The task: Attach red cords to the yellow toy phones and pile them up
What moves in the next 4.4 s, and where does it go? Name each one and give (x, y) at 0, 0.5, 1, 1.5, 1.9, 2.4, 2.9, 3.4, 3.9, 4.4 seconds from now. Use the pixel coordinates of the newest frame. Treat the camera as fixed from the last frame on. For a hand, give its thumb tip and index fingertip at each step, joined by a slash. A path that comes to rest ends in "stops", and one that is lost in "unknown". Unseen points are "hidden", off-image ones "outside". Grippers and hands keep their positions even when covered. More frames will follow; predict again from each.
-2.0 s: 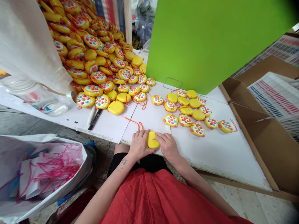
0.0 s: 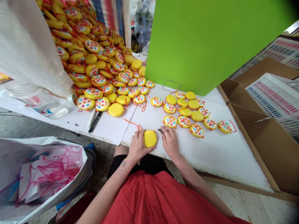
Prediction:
yellow toy phone: (150, 139) (152, 134) (181, 103) stops
yellow toy phone: (116, 110) (116, 110) (117, 111) (151, 130) (156, 132) (149, 139) stops
red-handled blade: (162, 132) (163, 134) (164, 136) (164, 137) (165, 131) (164, 138) (164, 137) (153, 135) stops
left hand: (154, 147)/(146, 130) (149, 139)/(148, 127) (122, 115)/(115, 109) (139, 136)/(139, 132) (159, 140)/(152, 124) (153, 145)/(146, 130) stops
right hand: (162, 134)/(159, 128) (155, 129)/(153, 127) (162, 126)/(158, 124) (167, 133)/(166, 130) (165, 135)/(162, 133) (167, 139)/(165, 136) (166, 139)/(163, 136) (156, 137)/(151, 135) stops

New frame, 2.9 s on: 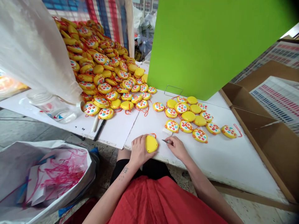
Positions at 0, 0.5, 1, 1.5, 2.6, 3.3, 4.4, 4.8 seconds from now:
red-handled blade: (166, 141) (155, 139) (155, 141) (155, 141) (154, 140) (155, 141) (174, 150) (174, 150)
right hand: (168, 144)/(165, 140) (158, 141)/(153, 139) (158, 142)/(153, 141) (158, 142)/(153, 141) (158, 142)/(153, 141) (158, 141)/(153, 141) (168, 137)/(165, 135) (167, 132)/(166, 130)

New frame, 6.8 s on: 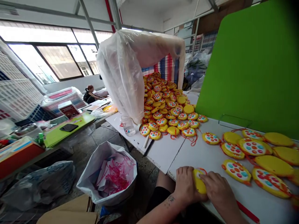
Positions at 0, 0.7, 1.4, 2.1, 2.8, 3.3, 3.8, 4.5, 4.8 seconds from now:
yellow toy phone: (200, 181) (199, 180) (199, 176) (197, 176) (187, 164) (193, 169) (268, 157) (256, 159) (256, 159)
yellow toy phone: (155, 134) (155, 134) (155, 134) (155, 134) (155, 134) (155, 134) (156, 133) (196, 160) (194, 168)
left hand: (203, 196)/(195, 171) (203, 194)/(195, 171) (209, 189)/(193, 165) (193, 170)/(192, 163) (195, 173)/(178, 153) (189, 168)/(187, 158) (160, 139)/(158, 132) (196, 171)/(199, 164) (185, 160)/(183, 151)
right hand: (205, 181)/(200, 179) (204, 183)/(197, 181) (208, 184)/(206, 167) (204, 173)/(200, 167) (199, 161)/(190, 156) (194, 166)/(193, 166) (254, 163)/(245, 160) (203, 158)/(196, 154) (200, 164)/(195, 157)

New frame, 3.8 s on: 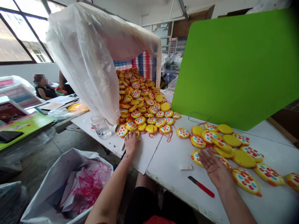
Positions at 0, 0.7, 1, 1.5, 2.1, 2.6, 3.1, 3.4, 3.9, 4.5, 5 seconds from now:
yellow toy phone: (221, 146) (213, 149) stops
yellow toy phone: (134, 134) (171, 158) (168, 166) (166, 165) (171, 168) (169, 167) (250, 150) stops
yellow toy phone: (151, 129) (151, 129) (151, 129) (151, 129) (151, 129) (151, 129) (154, 129) (156, 129) (172, 158) (176, 161) (222, 150)
left hand: (139, 140)/(136, 132) (171, 168)/(174, 160) (162, 160)/(160, 150) (168, 166)/(163, 153) (173, 172)/(167, 156) (174, 175)/(167, 155) (160, 136)/(156, 126) (158, 131)/(156, 129) (172, 154)/(170, 150) (180, 167)/(171, 148) (164, 144)/(161, 136)
right hand: (213, 153)/(207, 151) (177, 154)/(171, 151) (175, 161)/(170, 155) (175, 165)/(171, 155) (174, 166)/(172, 158) (173, 170)/(171, 156) (194, 160)/(190, 155) (181, 166)/(177, 163) (180, 159)/(176, 151) (183, 159)/(178, 154) (228, 155)/(221, 151)

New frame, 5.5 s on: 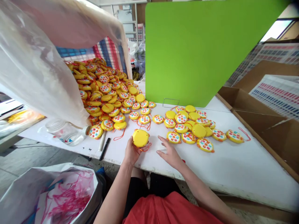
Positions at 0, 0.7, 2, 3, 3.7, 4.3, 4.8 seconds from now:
yellow toy phone: (141, 138) (156, 151) (155, 153) (192, 116) hidden hidden hidden
yellow toy phone: (171, 114) (171, 114) (171, 114) (171, 114) (170, 112) (145, 149) (146, 152)
left hand: (134, 136)/(141, 133) (151, 148)/(152, 143) (154, 159)/(153, 143) (144, 149)/(145, 146) (144, 150)/(145, 147) (154, 152)/(143, 139) (151, 158)/(148, 145)
right hand: (158, 152)/(158, 137) (160, 146)/(157, 142) (160, 149)/(156, 141) (152, 122)/(151, 116) (171, 116)/(171, 111) (150, 156)/(147, 146) (163, 148)/(160, 145)

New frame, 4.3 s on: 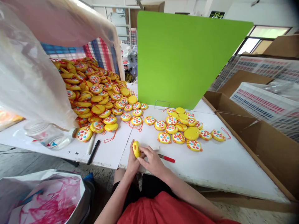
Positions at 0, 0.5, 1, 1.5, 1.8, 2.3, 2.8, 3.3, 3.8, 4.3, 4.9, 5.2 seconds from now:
yellow toy phone: (136, 149) (136, 153) (136, 152) (135, 152) (136, 153) (141, 161) (144, 159) stops
red-handled blade: (167, 158) (167, 158) (167, 158) (167, 158) (167, 158) (162, 159) (161, 160) (153, 158) stops
small white eraser block: (156, 148) (153, 148) (137, 150) (135, 155) (140, 145) (153, 148) stops
left hand: (145, 153)/(134, 141) (142, 158)/(139, 146) (143, 159)/(138, 145) (143, 158)/(139, 149) (144, 157)/(139, 148) (145, 160)/(142, 153) (152, 169)/(140, 150) (151, 168)/(141, 152) stops
right hand: (140, 156)/(138, 147) (154, 149)/(151, 145) (139, 151)/(134, 151) (137, 152)/(133, 152) (143, 144)/(139, 143) (166, 160)/(164, 158) (166, 162)/(164, 161) (156, 160)/(154, 160) stops

